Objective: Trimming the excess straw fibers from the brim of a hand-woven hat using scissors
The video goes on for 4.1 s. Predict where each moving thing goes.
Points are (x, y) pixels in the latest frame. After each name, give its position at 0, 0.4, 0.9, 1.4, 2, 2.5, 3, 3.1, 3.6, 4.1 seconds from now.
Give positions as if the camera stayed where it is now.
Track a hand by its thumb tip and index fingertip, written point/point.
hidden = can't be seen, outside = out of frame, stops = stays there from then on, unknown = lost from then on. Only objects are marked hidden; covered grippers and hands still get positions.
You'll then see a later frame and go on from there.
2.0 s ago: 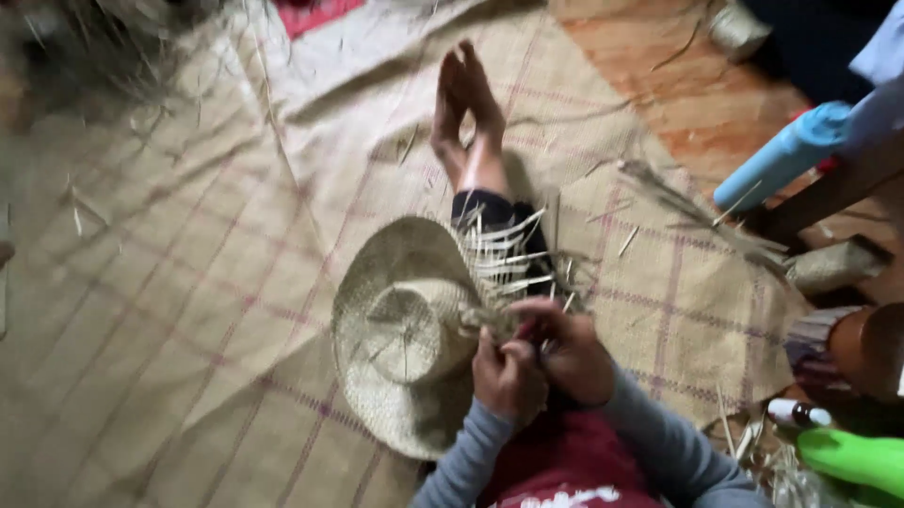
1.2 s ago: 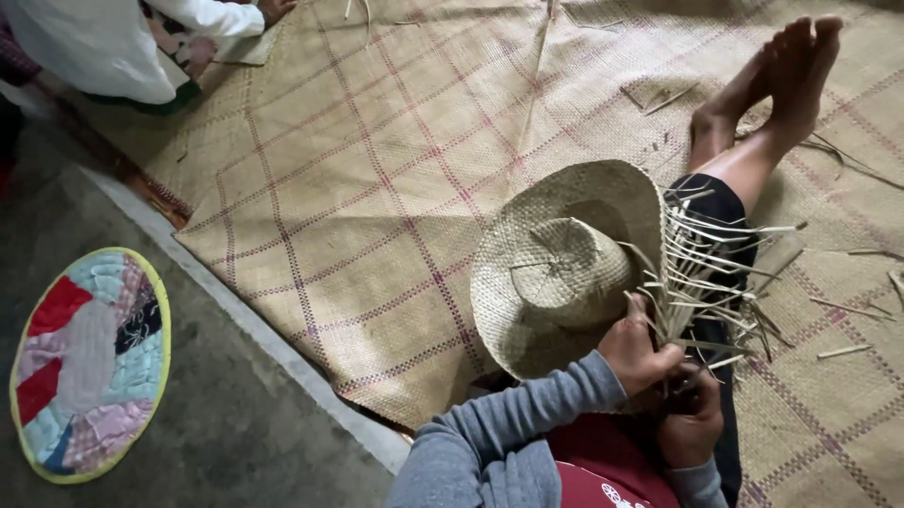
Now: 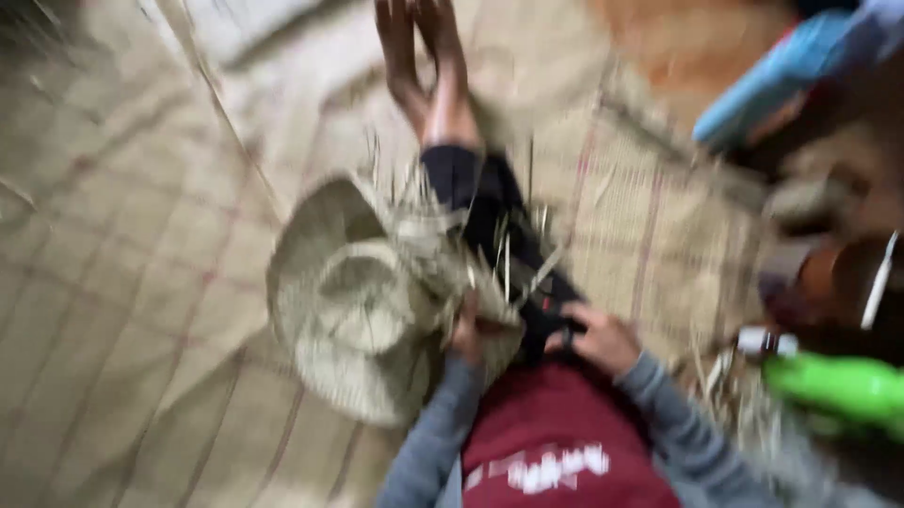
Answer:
woven straw hat: (370, 299) (374, 323) (371, 324) (375, 318) (371, 322) (373, 307) stops
black-handled scissors with red pivot: (548, 303) (557, 344) (549, 349) (548, 345) (542, 349) (550, 342) stops
left hand: (465, 295)/(470, 293) (462, 333)/(455, 308) (472, 336)/(467, 318) (472, 317)/(473, 320) (470, 319)/(491, 319) (469, 307)/(493, 306) (481, 325)/(472, 311) (479, 332)/(475, 307) (483, 318)/(471, 307) (480, 305)/(471, 308)
right hand: (547, 349)/(559, 315) (568, 392)/(565, 347) (565, 393)/(558, 360) (560, 389)/(557, 353) (555, 394)/(553, 361) (558, 387)/(554, 359) stops

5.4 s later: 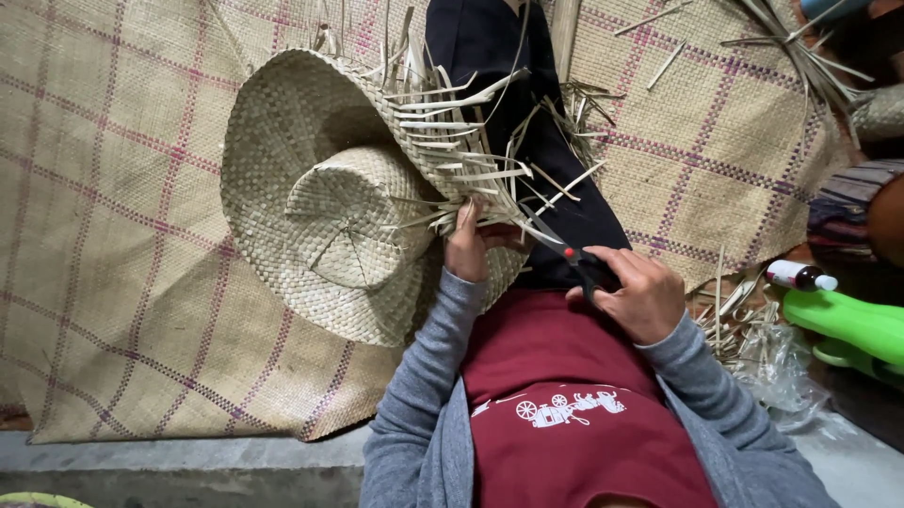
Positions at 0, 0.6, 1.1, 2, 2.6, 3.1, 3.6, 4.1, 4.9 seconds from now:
black-handled scissors with red pivot: (569, 254) (572, 256) (560, 253) (563, 251) (566, 246) (558, 251) (559, 249) (636, 218) (549, 171)
right hand: (574, 286)/(588, 251) (571, 301)/(584, 264) (567, 299)/(569, 269) (570, 295)/(573, 268) (570, 283)/(585, 246) (561, 297)/(563, 271) (563, 300)/(564, 271) (586, 239)/(609, 218) (553, 170)/(561, 153)

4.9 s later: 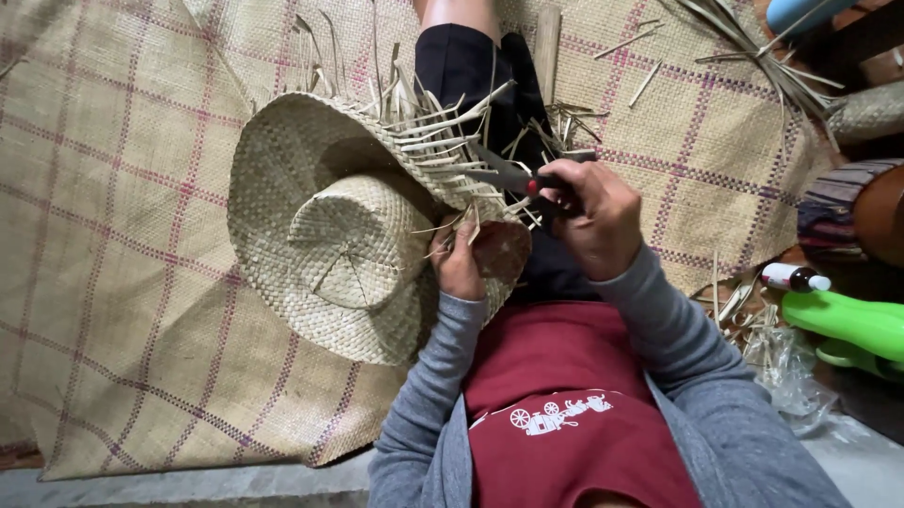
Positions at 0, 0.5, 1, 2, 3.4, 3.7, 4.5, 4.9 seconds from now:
black-handled scissors with red pivot: (533, 186) (495, 217) (564, 267) (559, 255) (562, 253) (562, 251) (558, 251) (559, 243)
left hand: (472, 221)/(464, 216) (491, 234)/(487, 228) (479, 229)/(478, 231) (492, 225)/(489, 215) (489, 220)/(484, 212) (480, 215)/(486, 217) (457, 176)/(473, 195) (455, 184)/(465, 191)
right hand: (537, 186)/(542, 169) (482, 243)/(491, 210) (566, 316)/(574, 277) (567, 304)/(571, 273) (571, 296)/(573, 272) (568, 300)/(576, 258) (565, 292)/(574, 248) (568, 289)/(577, 246)

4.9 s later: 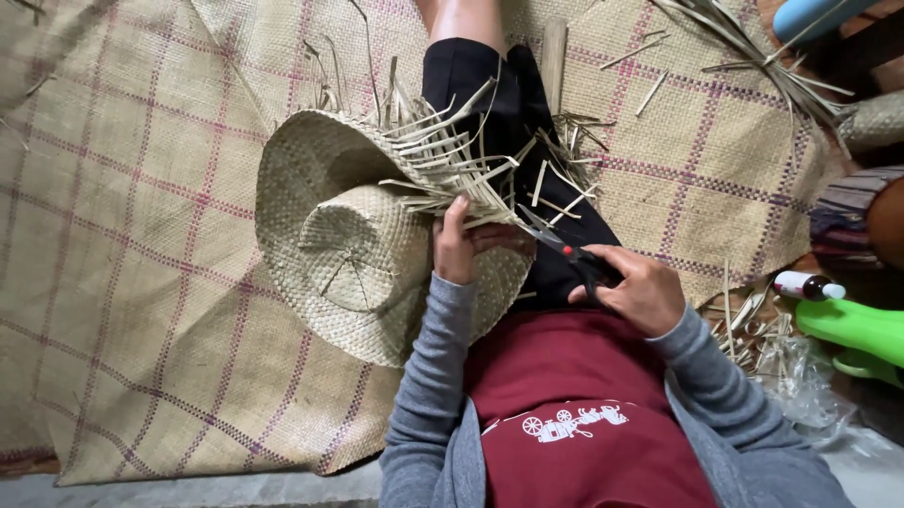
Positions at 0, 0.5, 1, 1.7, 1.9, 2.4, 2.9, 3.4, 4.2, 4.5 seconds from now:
woven straw hat: (379, 240) (378, 245) (387, 245) (391, 246) (396, 246) (395, 245) (390, 250) (388, 246) (382, 243) (380, 248)
left hand: (462, 195)/(473, 202) (452, 199)/(487, 215) (455, 213)/(489, 227) (450, 217)/(481, 240) (452, 232)/(475, 237) (453, 229)/(483, 228) (446, 235)/(462, 231) (447, 235)/(468, 228) (433, 202)/(487, 215) (435, 198)/(482, 210)
right hand: (576, 297)/(585, 254) (571, 306)/(576, 267) (570, 302)/(568, 263) (574, 306)/(567, 272) (576, 312)/(567, 275) (575, 315)/(567, 274) (570, 311)/(565, 276) (566, 309)/(562, 277) (566, 289)/(574, 243) (560, 289)/(568, 249)

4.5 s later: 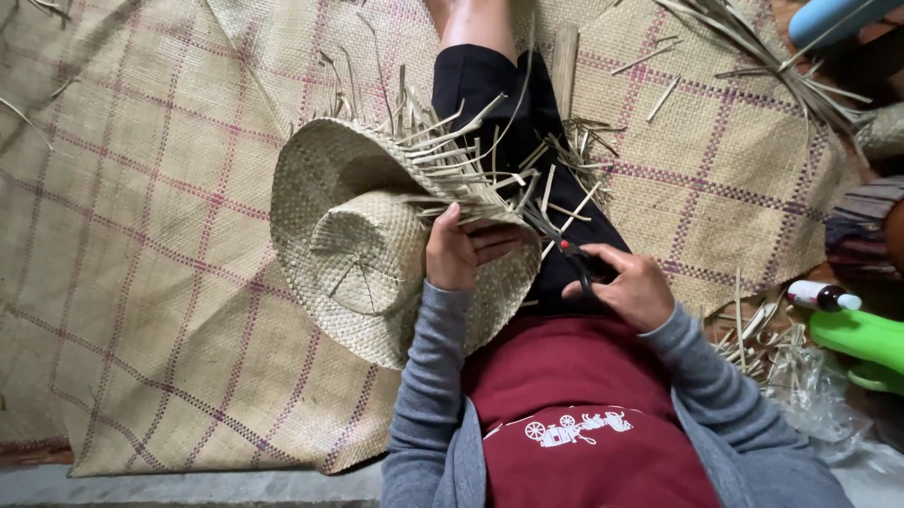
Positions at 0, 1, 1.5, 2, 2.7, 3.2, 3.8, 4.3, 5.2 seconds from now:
woven straw hat: (391, 246) (396, 266) (404, 255) (395, 264) (395, 260) (399, 258) stops
black-handled scissors with red pivot: (564, 246) (533, 258) (530, 275) (598, 284) (583, 284) (582, 283) (582, 282) (597, 292) (582, 292)
left hand: (447, 198)/(494, 210) (469, 240)/(474, 242) (483, 228)/(479, 233) (475, 244)/(494, 249) (500, 246)/(507, 259) (500, 249)/(503, 261) (505, 254)/(506, 251) (494, 257)/(493, 258) (488, 260)/(490, 259)
right hand: (570, 291)/(579, 252) (513, 306)/(520, 271) (515, 321)/(522, 276) (601, 337)/(607, 288) (598, 328)/(599, 291) (595, 330)/(593, 298) (593, 326)/(593, 296) (605, 344)/(605, 299) (597, 340)/(596, 306)

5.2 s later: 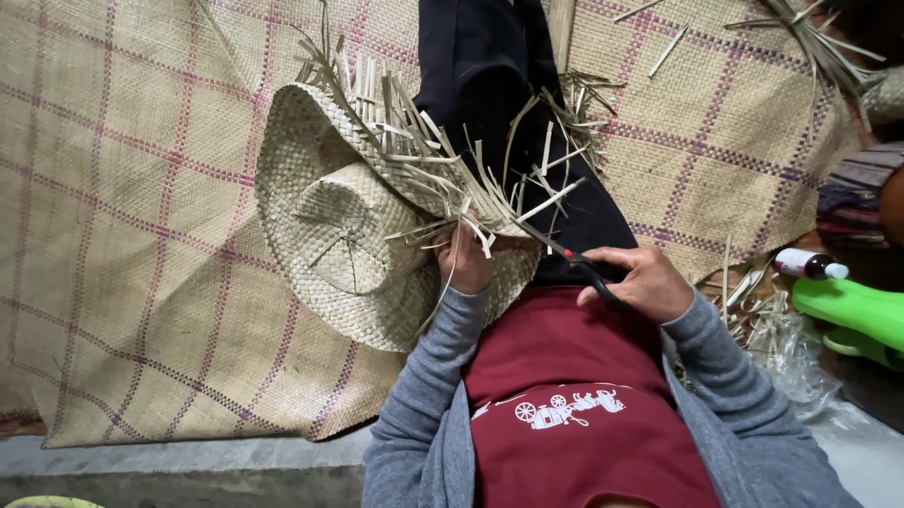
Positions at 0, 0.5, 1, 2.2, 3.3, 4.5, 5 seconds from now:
woven straw hat: (379, 222) (378, 221) (378, 222) (377, 224) (393, 200) (352, 209) (344, 192)
black-handled scissors with red pivot: (568, 254) (568, 253) (567, 255) (565, 238) (553, 239) (503, 206) (512, 141)
left hand: (470, 220)/(472, 219) (476, 222)/(474, 215) (469, 218)/(475, 222) (452, 198)/(466, 204) (467, 194)/(454, 179) (450, 200)/(433, 165) (507, 213)/(460, 166)
right hand: (582, 303)/(581, 269) (582, 299)/(584, 267) (582, 295)/(584, 265) (582, 272)/(587, 232) (558, 283)/(565, 240) (469, 245)/(480, 205) (467, 171)/(482, 159)

